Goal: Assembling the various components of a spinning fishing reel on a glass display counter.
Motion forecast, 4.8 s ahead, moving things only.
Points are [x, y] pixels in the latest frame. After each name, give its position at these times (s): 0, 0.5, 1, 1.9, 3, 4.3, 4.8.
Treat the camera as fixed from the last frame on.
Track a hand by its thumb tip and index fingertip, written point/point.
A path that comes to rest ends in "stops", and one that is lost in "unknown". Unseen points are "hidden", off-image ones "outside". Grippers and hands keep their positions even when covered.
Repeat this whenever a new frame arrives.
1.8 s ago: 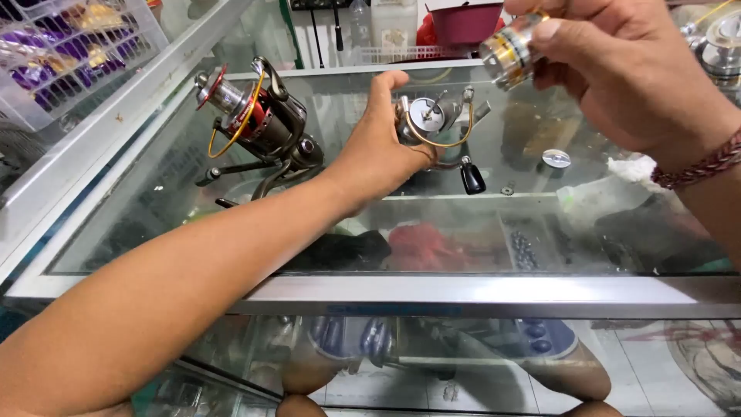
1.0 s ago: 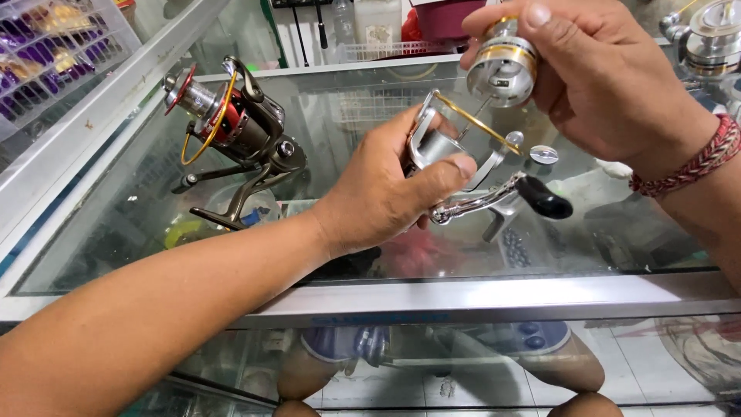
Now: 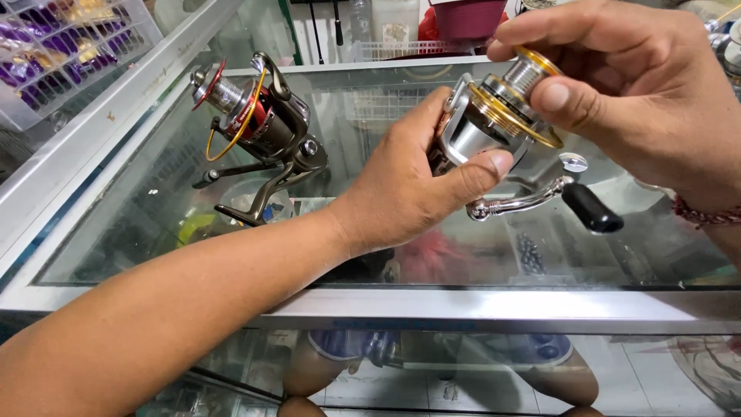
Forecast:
silver spinning reel body with gold bail and black knob: [472, 139] [451, 135] [445, 149] [449, 150] [455, 152] stops
silver and gold spool: [515, 95] [484, 102] [464, 137] [457, 131] [464, 130] [467, 135] [468, 136]
small toothed metal washer: [518, 197] [518, 197] [518, 197] [517, 198] hidden [488, 116] [496, 107]
left hand: [503, 161]/[483, 135] [487, 158]/[469, 112] [463, 170]/[458, 124] [465, 176]/[451, 112] [463, 177]/[462, 88] [473, 184]/[472, 96] [475, 185]/[471, 99]
right hand: [533, 93]/[502, 41] [503, 113]/[486, 52] [487, 152]/[447, 118] [526, 198]/[517, 200] [547, 166]/[541, 159] [483, 103]/[492, 105] [489, 115]/[487, 89]

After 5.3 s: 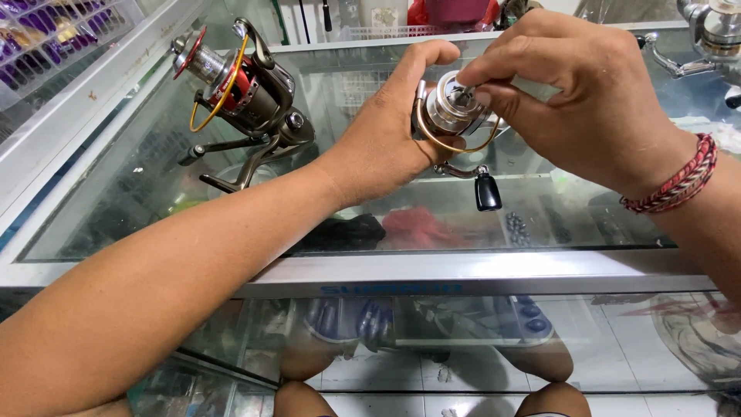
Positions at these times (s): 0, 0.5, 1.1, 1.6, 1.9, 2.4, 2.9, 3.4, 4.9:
silver spinning reel body with gold bail and black knob: [447, 120] [443, 121] [445, 123] [445, 121] [445, 122] [444, 121] [432, 106] [438, 109] [420, 98]
silver and gold spool: [456, 100] [451, 101] [456, 102] [455, 101] [455, 102] [454, 101] [439, 86] [439, 88] hidden
small toothed metal washer: [470, 89] [460, 95] [475, 91] [475, 90] [472, 92] [467, 95] hidden hidden [503, 162]
left hand: [462, 146]/[461, 59] [462, 146]/[457, 60] [462, 150]/[461, 59] [462, 150]/[461, 59] [462, 149]/[461, 60] [458, 149]/[462, 61] [436, 138]/[435, 61] [381, 106]/[459, 32] [411, 139]/[411, 25]
right hand: [469, 86]/[468, 77] [465, 88]/[458, 81] [474, 96]/[463, 88] [478, 90]/[461, 84] [476, 95]/[463, 84] [466, 95]/[464, 88] [521, 125]/[509, 120] [514, 145]/[503, 142] unknown

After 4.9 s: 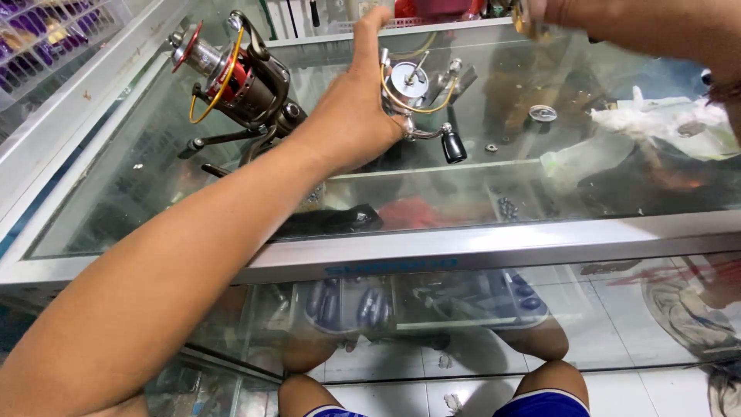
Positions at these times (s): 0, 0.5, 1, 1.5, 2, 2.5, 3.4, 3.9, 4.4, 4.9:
silver and gold spool: hidden [531, 70] [516, 74] stops
small toothed metal washer: [491, 147] hidden hidden hidden hidden hidden [495, 100] [485, 105] [492, 98] [505, 114]
crumpled white tissue: [625, 122] [625, 122] [625, 122] [619, 111] [599, 70] [588, 51] [523, 62] [508, 75] [515, 76] [518, 119]
left hand: [402, 128]/[397, 18] [488, 130]/[487, 139] [486, 143]/[492, 158] [479, 145]/[491, 167] [497, 149]/[500, 166] [487, 105]/[519, 127] [487, 93]/[481, 90] [477, 94]/[468, 95] [487, 95]/[476, 90] [499, 109]/[482, 111]

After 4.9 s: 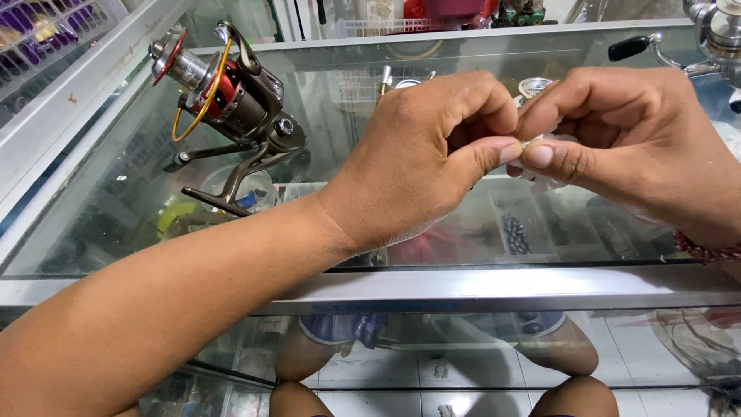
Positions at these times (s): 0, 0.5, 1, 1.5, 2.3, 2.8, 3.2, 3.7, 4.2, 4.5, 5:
silver spinning reel body with gold bail and black knob: [404, 85] [404, 85] [404, 85] [404, 85] [404, 85] [404, 85] [404, 85] [410, 103] [431, 108] [430, 108] [455, 101]
small toothed metal washer: [522, 144] [512, 141] [501, 139] [501, 144] [498, 168] [518, 140] [533, 119] [524, 126] [511, 102] [501, 110] [509, 132]
crumpled white tissue: [544, 168] [551, 133] [563, 134] [560, 140] [552, 224] stops
left hand: [519, 145]/[499, 148] [498, 122]/[492, 135] [492, 149]/[487, 143] [484, 160]/[507, 145] [479, 178]/[481, 158] [490, 179]/[505, 149] [462, 74]/[467, 77] [402, 143]/[385, 35] [435, 145]/[434, 82] [406, 144]/[414, 35] [485, 163]/[487, 146]
right hand: [524, 158]/[524, 145] [513, 153]/[522, 138] [517, 149]/[531, 145] [518, 153]/[528, 158] [500, 171]/[501, 162] [536, 146]/[517, 128] [537, 131]/[523, 108] [526, 146]/[517, 121] [504, 127]/[497, 100] [498, 133]/[488, 108] [511, 151]/[495, 121]

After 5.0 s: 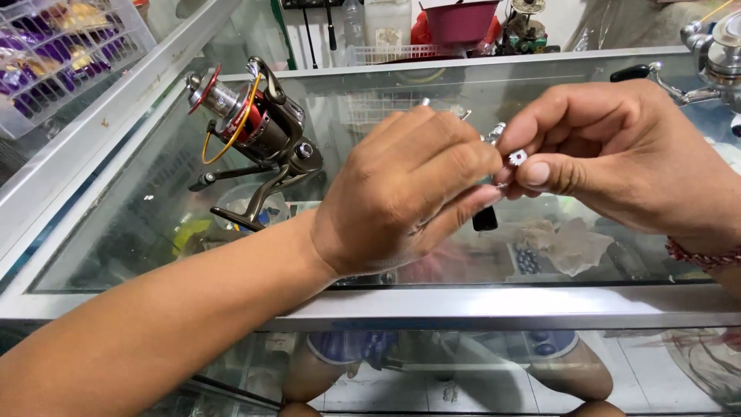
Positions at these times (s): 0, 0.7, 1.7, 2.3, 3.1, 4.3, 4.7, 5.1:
silver spinning reel body with gold bail and black knob: [469, 133] [469, 133] [442, 139] [441, 140] [441, 140] [443, 146] stops
small toothed metal washer: [518, 158] [525, 111] [465, 114] [465, 108] [480, 100] [461, 122] [458, 132] [457, 136]
left hand: [497, 188]/[499, 173] [425, 166]/[412, 179] [468, 173]/[455, 96] [467, 172]/[459, 100] [469, 170]/[451, 89] [444, 137]/[452, 125] [446, 142]/[441, 127] [437, 135]/[422, 108]
right hand: [519, 176]/[504, 148] [515, 128]/[514, 103] [466, 125]/[452, 105] [464, 107]/[458, 106] [476, 112]/[470, 94] [466, 125]/[470, 115] [460, 137]/[464, 126] [464, 125]/[465, 93]

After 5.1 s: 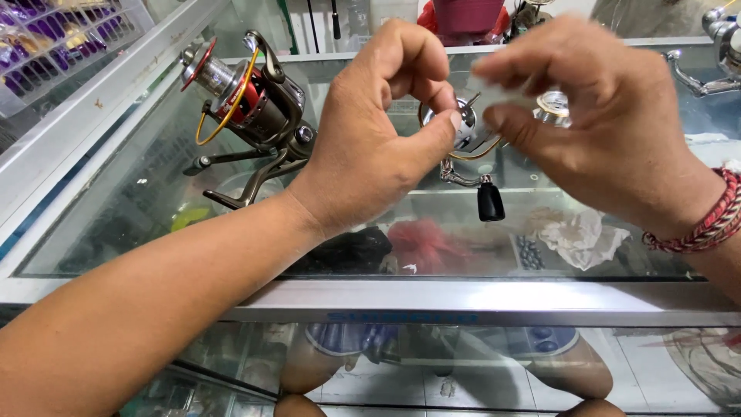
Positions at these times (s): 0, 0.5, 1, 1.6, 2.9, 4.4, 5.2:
small toothed metal washer: [473, 118] [471, 124] [468, 129] [475, 132] [468, 133] [469, 122] [481, 94]
left hand: [452, 115]/[438, 83] [451, 122]/[444, 106] [456, 126]/[439, 97] [458, 137]/[462, 132] [453, 130]/[445, 108] [458, 123]/[433, 105] [441, 161]/[440, 66]
right hand: [480, 108]/[482, 72] [509, 108]/[493, 103] [463, 136]/[475, 121] [472, 126]/[474, 121] [465, 136]/[474, 123] [462, 132]/[470, 113] [472, 111]/[479, 84]

